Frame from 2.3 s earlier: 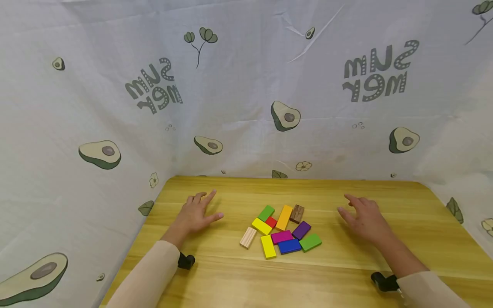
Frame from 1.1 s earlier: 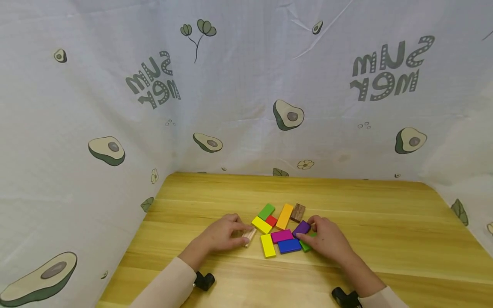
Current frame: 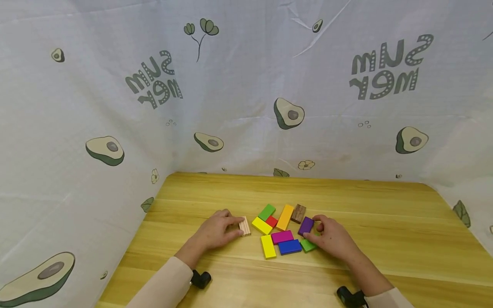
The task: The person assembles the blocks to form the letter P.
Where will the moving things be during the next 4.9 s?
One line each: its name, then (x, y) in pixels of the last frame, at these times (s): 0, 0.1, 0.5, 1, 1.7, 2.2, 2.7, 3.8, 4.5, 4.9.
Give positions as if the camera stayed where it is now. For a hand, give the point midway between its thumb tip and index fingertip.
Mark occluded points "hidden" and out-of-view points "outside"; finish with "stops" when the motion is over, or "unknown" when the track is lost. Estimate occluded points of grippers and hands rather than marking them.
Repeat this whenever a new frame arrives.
light wooden block: (244, 226) (244, 224) (244, 218) (244, 209) (246, 196) (246, 189) stops
purple block: (306, 227) (307, 225) (308, 223) (309, 223) (309, 223) (310, 224) (310, 222) (250, 208) (247, 202) (246, 202)
left hand: (253, 228) (252, 225) (252, 218) (252, 209) (254, 196) (255, 189) stops
right hand: (318, 230) (319, 230) (321, 227) (322, 226) (321, 226) (322, 229) (322, 227) (259, 210) (257, 205) (257, 203)

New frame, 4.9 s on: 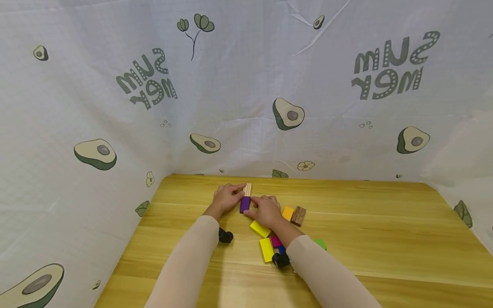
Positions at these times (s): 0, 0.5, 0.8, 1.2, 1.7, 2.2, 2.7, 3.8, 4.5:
yellow block: (260, 228) (260, 228) (260, 228) (260, 228) (259, 228) (257, 227) (247, 221) (243, 217) (243, 218)
right hand: (256, 206) (256, 205) (259, 206) (264, 214) (271, 231) (268, 229) (256, 225) (252, 222) (279, 211)

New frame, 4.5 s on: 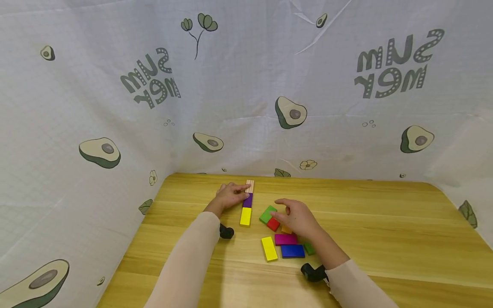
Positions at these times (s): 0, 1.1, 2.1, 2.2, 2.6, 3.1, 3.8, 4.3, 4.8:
long orange block: (286, 229) (288, 219) (288, 218) (287, 218) (288, 218) (287, 217) (286, 216) (263, 226) (245, 243)
right hand: (282, 210) (302, 222) (300, 223) (300, 222) (299, 222) (299, 221) (297, 219) (272, 229) (254, 247)

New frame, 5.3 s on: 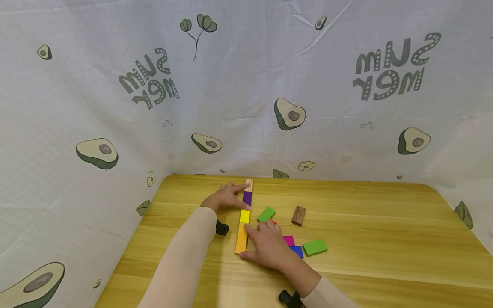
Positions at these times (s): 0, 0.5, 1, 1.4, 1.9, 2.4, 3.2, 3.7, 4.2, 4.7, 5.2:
green block: (266, 214) (266, 214) (266, 214) (266, 214) (256, 224) (252, 234) (241, 262) (238, 267) stops
right hand: (250, 243) (250, 242) (270, 219) (276, 218) (265, 227) (260, 237) (249, 268) (245, 266) (247, 253) stops

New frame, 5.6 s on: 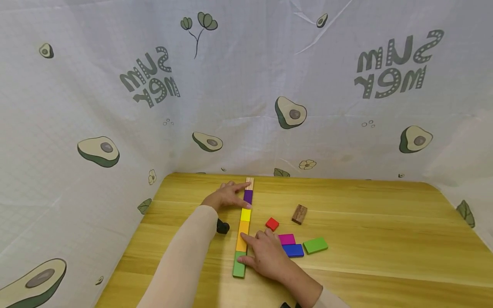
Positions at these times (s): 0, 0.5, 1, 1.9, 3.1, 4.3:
dark brown wooden block: (300, 214) (300, 214) (300, 214) (300, 214) (293, 215) (269, 193)
right hand: (247, 251) (247, 251) (246, 255) (250, 246) (310, 220) (285, 192)

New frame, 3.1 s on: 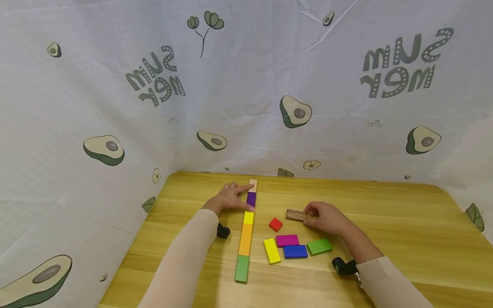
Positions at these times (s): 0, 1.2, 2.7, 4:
dark brown wooden block: (297, 216) (273, 193) (266, 176) (265, 178)
right hand: (314, 221) (289, 192) (281, 177) (281, 179)

